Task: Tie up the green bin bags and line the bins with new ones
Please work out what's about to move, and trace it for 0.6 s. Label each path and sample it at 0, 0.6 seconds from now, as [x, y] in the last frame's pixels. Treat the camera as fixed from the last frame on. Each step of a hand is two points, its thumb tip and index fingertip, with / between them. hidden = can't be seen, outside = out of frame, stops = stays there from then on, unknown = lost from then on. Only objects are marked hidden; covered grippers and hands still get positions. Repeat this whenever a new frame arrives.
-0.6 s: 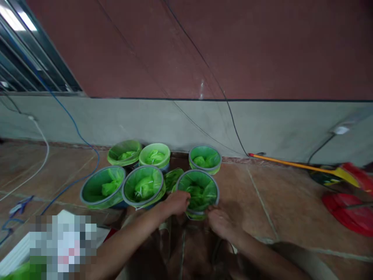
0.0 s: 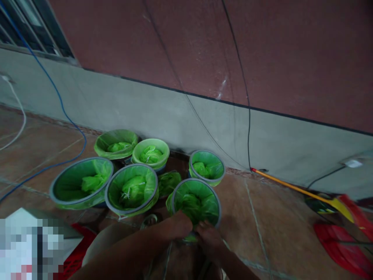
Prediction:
grey bin rim ring: [196, 204] [210, 159]
right hand: [198, 237]/[194, 237] [209, 180]/[206, 179]

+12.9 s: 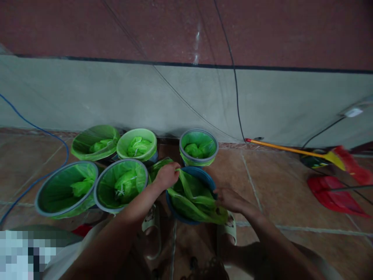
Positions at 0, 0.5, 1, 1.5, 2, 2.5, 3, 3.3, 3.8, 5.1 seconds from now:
filled green drawstring bag: [195, 199] [190, 196] [193, 197] [192, 191] [190, 194] [193, 198] [194, 200] [192, 198] [193, 195] [194, 194]
left hand: [178, 172]/[181, 170] [178, 200]/[181, 200] [184, 183]/[184, 186] [189, 154]/[192, 158] [194, 153]/[199, 156] [206, 180]/[207, 185] [208, 194]/[212, 199] [203, 178]/[204, 187] [195, 177]/[200, 178] [193, 174]/[192, 179]
right hand: [216, 204]/[212, 198] [197, 202]/[196, 197] [201, 185]/[198, 186] [209, 169]/[205, 172] [209, 165]/[204, 167] [207, 166]/[204, 169] [210, 165]/[205, 160] [202, 174]/[201, 170] [206, 185]/[202, 185] unknown

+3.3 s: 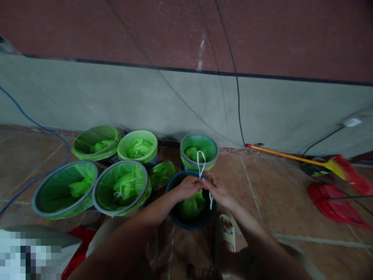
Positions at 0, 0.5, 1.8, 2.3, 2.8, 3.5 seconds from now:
left hand: [203, 183]/[204, 192] [195, 181]/[200, 183] [193, 178]/[192, 183] [201, 174]/[197, 181] [206, 182]/[207, 187] [198, 182]/[202, 182]
right hand: [202, 178]/[202, 174] [206, 190]/[202, 190] unknown

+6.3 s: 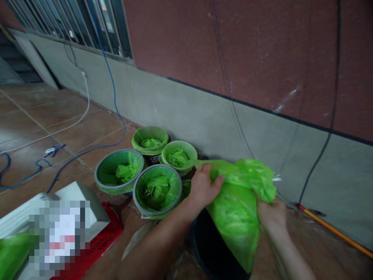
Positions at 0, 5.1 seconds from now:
left hand: [224, 181]/[217, 170] [170, 143]/[172, 141]

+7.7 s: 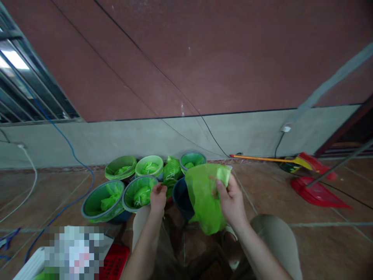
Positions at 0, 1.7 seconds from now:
left hand: [169, 184]/[167, 181] [172, 191]/[175, 184]
right hand: [215, 182]/[213, 175] [258, 178]/[249, 167]

